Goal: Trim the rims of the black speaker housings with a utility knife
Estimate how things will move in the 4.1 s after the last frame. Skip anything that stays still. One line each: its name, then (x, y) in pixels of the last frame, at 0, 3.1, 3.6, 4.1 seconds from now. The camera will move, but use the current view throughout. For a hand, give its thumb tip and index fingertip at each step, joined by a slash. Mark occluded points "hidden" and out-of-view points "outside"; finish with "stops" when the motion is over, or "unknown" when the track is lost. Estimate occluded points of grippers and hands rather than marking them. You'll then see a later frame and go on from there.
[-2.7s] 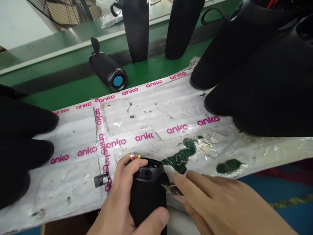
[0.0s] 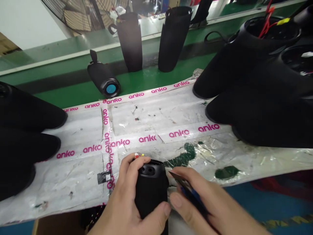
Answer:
black speaker housing: (152, 195) (147, 185) (165, 192) (173, 199)
blue utility knife: (191, 195) hidden (198, 185) hidden
left hand: (153, 198)/(147, 160) (149, 193)/(145, 154) (183, 234)/(166, 155) outside/(166, 159)

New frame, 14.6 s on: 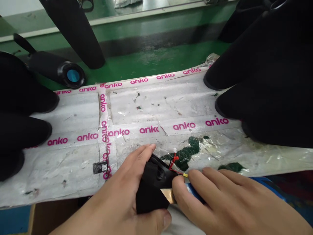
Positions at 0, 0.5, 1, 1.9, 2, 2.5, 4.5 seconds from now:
black speaker housing: (154, 191) (153, 190) (152, 189) (147, 189) (147, 188) (119, 190) (97, 191)
blue utility knife: (193, 193) (189, 188) (184, 183) (206, 177) (206, 175) (151, 176) (167, 179)
left hand: (162, 202)/(153, 145) (160, 208)/(157, 151) (161, 205)/(160, 152) (155, 200)/(155, 149) (154, 198)/(153, 148) (103, 174)/(125, 149) (88, 171)/(97, 144)

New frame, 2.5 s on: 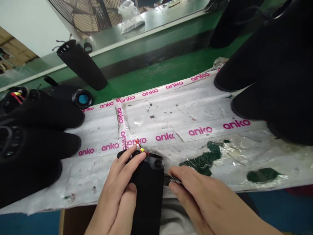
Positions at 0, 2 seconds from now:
black speaker housing: (147, 195) (126, 196)
blue utility knife: (175, 182) (191, 186)
left hand: (129, 180)/(147, 156) (116, 177)/(121, 153)
right hand: (178, 182)/(167, 176) (191, 185)/(183, 188)

